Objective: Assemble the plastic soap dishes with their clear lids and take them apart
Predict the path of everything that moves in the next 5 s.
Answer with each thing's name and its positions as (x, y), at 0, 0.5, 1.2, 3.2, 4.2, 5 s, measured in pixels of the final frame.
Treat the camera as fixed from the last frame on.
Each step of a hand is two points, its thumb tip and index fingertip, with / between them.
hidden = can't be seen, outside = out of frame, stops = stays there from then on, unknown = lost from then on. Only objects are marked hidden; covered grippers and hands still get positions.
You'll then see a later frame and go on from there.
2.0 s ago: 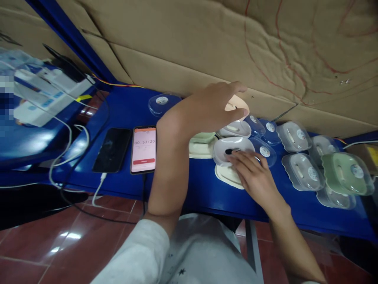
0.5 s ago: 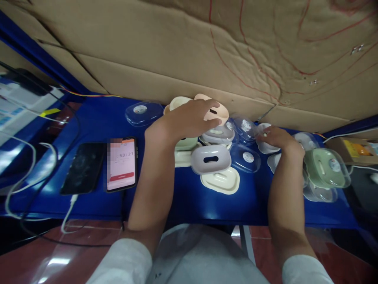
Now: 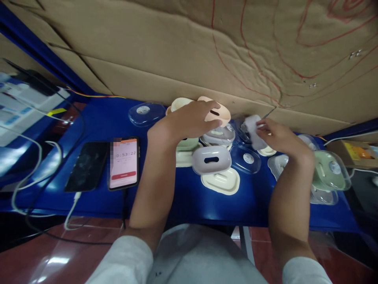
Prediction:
grey slotted soap dish insert: (255, 131) (264, 130) stops
green slotted soap dish insert: (330, 170) (330, 170) (330, 170) (317, 163) (218, 89) (234, 109)
clear lid with sticker: (288, 172) (288, 172) (280, 158) (245, 160) stops
left hand: (221, 122)/(223, 109) (223, 123)/(224, 110) (224, 125)/(228, 111) (220, 121)/(224, 108) (232, 89)/(221, 51) (193, 109)/(181, 100)
right hand: (257, 130)/(255, 125) (282, 152)/(285, 146) (292, 166)/(290, 152) (309, 157)/(328, 150) (232, 113)/(227, 98) (270, 112)/(264, 101)

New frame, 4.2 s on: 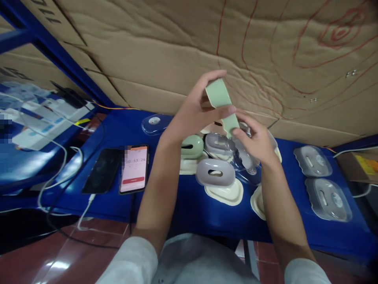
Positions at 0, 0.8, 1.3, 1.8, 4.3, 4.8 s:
green slotted soap dish insert: (222, 106) (250, 125) stops
grey slotted soap dish insert: (328, 199) (328, 199) (325, 202) (267, 150) (221, 114) (221, 114)
grey slotted soap dish insert: (312, 161) (312, 161) (312, 161) (312, 161) (308, 163) (279, 125)
cream soap dish base: hidden (198, 113) (170, 115) (146, 119) stops
clear lid with sticker: (315, 160) (315, 160) (315, 160) (315, 160) (311, 162) (294, 119)
left hand: (234, 107)/(225, 75) (199, 121)/(189, 112) (202, 117)/(195, 107) (251, 141)/(253, 90) (201, 104)/(195, 94) (274, 129)/(269, 58)
right hand: (235, 127)/(230, 112) (271, 125)/(265, 115) (311, 202)/(329, 196) (265, 171)/(287, 140) (299, 163)/(312, 160) (287, 137)/(309, 102)

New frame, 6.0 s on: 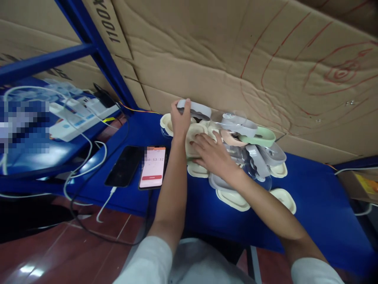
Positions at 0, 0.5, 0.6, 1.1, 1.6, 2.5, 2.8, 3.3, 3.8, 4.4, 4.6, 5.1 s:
grey slotted soap dish insert: (223, 182) (223, 182) (223, 182) (223, 182) (225, 197) (223, 200) (224, 200) (235, 198) (235, 195) stops
cream soap dish base: (233, 200) (233, 200) (233, 200) (233, 200) (238, 210) hidden hidden hidden hidden hidden hidden hidden
cream soap dish base: (283, 201) (283, 201) (283, 201) (283, 201) (283, 201) (283, 201) (283, 201) (283, 201) (285, 206) (279, 218) stops
grey slotted soap dish insert: (194, 110) (191, 117) (190, 118) (186, 126) stops
cream soap dish base: (197, 140) (203, 155) (206, 155) (209, 155) (209, 155) (209, 155) (209, 156) (199, 208) (200, 201) (195, 204) (195, 205) hidden
green slotted soap dish insert: (204, 167) (204, 167) (204, 167) (204, 167) (204, 167) (204, 167) (204, 167) (204, 167) (204, 167) (204, 167) (202, 164) (193, 201)
right hand: (196, 159)/(192, 144) (216, 166)/(212, 163) (222, 167)/(216, 160) (291, 209)/(288, 197) (252, 219)/(251, 202) (232, 222)/(228, 211) (229, 219)/(227, 209) (239, 217)/(236, 204) (273, 223)/(274, 208) (232, 206)/(221, 195) (210, 172)/(202, 167) (204, 221)/(193, 213)

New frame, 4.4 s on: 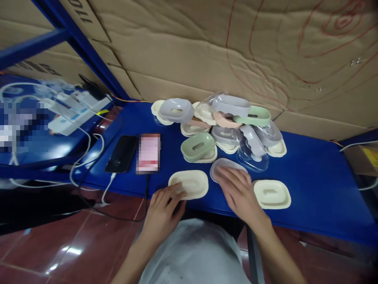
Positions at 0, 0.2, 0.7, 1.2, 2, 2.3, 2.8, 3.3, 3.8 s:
grey slotted soap dish insert: (227, 171) (227, 171) (227, 171) (227, 171) (227, 171) (230, 175) (232, 182) (231, 184) (256, 185)
green slotted soap dish insert: (198, 146) (192, 146) (185, 181) (186, 183) (187, 171) stops
clear lid with sticker: (252, 155) (252, 155) (252, 155) (252, 155) (245, 149) (242, 164) (233, 181) (231, 185) (257, 184)
left hand: (182, 199)/(185, 194) (180, 201)/(183, 194) (177, 200)/(183, 191) (177, 200)/(183, 194) (209, 196)/(217, 189) (221, 191)/(223, 183) (222, 195)/(229, 183) (217, 199)/(226, 194) (205, 195)/(213, 191)
right hand: (223, 184)/(211, 174) (202, 154)/(194, 150) (198, 199)/(187, 192) (230, 179)/(224, 169) (243, 154)/(245, 142) (250, 176)/(247, 167) (236, 202)/(234, 189) (242, 206)/(232, 198) (257, 202)/(266, 189)

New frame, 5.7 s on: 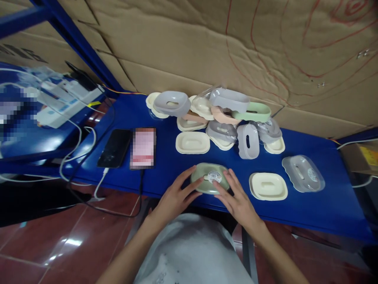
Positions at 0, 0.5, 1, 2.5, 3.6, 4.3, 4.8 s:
grey slotted soap dish insert: (248, 141) (248, 141) (248, 141) (242, 172) (220, 179) stops
cream soap dish base: (268, 186) (268, 186) (268, 186) (224, 187) hidden hidden hidden
green slotted soap dish insert: (210, 178) (213, 176) (236, 180) (302, 179) stops
cream soap dish base: (193, 143) (193, 143) (193, 143) (193, 143) (193, 143) (192, 147) (185, 163)
clear lid with sticker: (211, 177) (215, 173) (238, 177) (307, 179) stops
left hand: (198, 191)/(203, 179) (200, 188)/(202, 175) (219, 192)/(219, 177) (210, 194)/(214, 189) (205, 192)/(214, 187) (189, 164)/(195, 155) (179, 177)/(186, 169)
right hand: (219, 195)/(214, 183) (281, 185)/(286, 173) (238, 201)/(251, 173) (255, 195)/(251, 187) (226, 199)/(220, 189) (235, 194)/(229, 182) (231, 148)/(233, 135)

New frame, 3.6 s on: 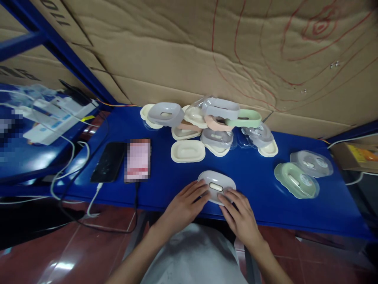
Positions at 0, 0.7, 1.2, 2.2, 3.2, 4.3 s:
grey slotted soap dish insert: (216, 187) (218, 187) (218, 189) (218, 190) (223, 189) (291, 138)
cream soap dish base: (188, 151) (188, 156) (180, 172) (180, 170) (180, 170) (200, 183)
clear lid with sticker: (217, 138) (217, 138) (218, 139) (219, 188) (223, 188) (292, 138)
left hand: (202, 201)/(211, 195) (185, 173)/(191, 163) (175, 188)/(183, 178) (205, 202)/(211, 185) (195, 198)/(199, 188) (195, 203)/(203, 202)
right hand: (224, 207)/(217, 197) (232, 201)/(226, 189) (225, 154)/(227, 141) (230, 209)/(226, 195) (235, 204)/(231, 191) (298, 132)/(303, 132)

